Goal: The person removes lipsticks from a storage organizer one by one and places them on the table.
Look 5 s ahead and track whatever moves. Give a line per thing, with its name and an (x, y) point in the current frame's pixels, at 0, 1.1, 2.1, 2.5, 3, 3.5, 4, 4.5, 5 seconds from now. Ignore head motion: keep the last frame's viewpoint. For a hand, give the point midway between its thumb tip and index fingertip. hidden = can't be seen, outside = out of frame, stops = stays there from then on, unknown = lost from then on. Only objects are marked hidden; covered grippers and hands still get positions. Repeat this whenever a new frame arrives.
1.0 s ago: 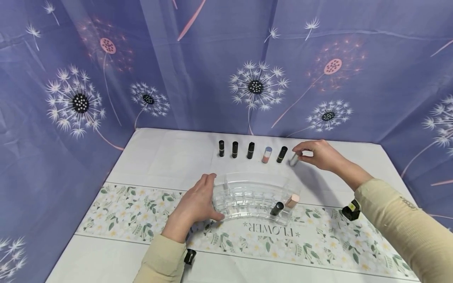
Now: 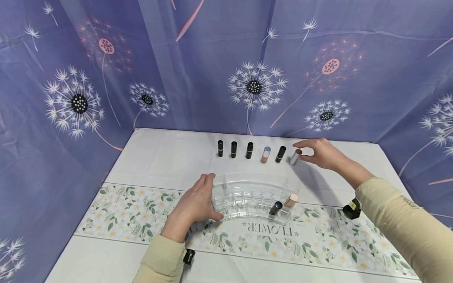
right hand: (299, 152) (303, 153) (295, 165) (292, 171) (286, 181) (282, 192) (279, 200) (279, 203) (278, 204)

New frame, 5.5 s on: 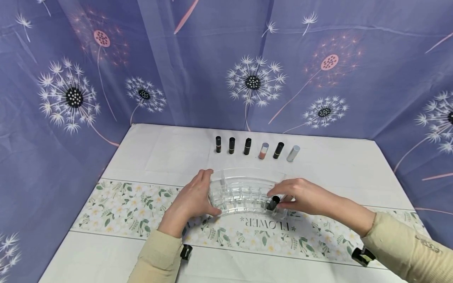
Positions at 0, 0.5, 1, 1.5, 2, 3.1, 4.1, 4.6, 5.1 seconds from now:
black lipstick: (273, 203) (273, 201) (275, 196) (281, 185) (288, 171) (307, 157) stops
right hand: (276, 202) (277, 199) (278, 194) (285, 182) (291, 168) (310, 152) stops

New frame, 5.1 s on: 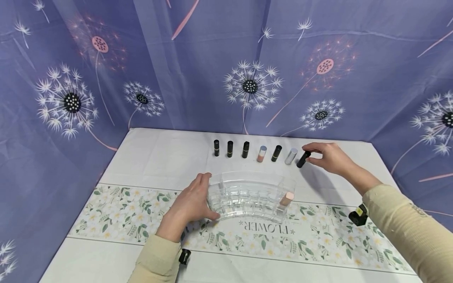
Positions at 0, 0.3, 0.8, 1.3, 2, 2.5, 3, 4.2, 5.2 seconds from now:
peach pink lipstick: (286, 200) (286, 200) (286, 200) (286, 200) (286, 200) (286, 200) (286, 200) (288, 198) (301, 180)
right hand: (307, 154) (310, 153) (307, 156) (296, 166) (290, 180) (289, 190) (288, 198) (292, 196) (307, 178)

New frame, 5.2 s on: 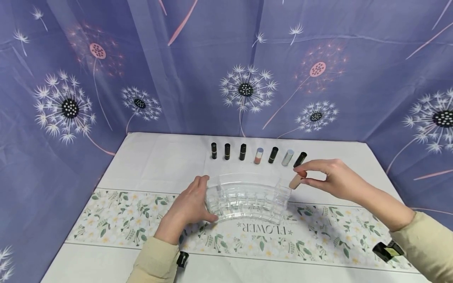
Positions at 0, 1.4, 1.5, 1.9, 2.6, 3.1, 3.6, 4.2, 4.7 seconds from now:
peach pink lipstick: (297, 180) (321, 164) (322, 164) (325, 160) (319, 159) (315, 160) stops
right hand: (302, 178) (326, 160) (328, 159) (331, 155) (323, 154) stops

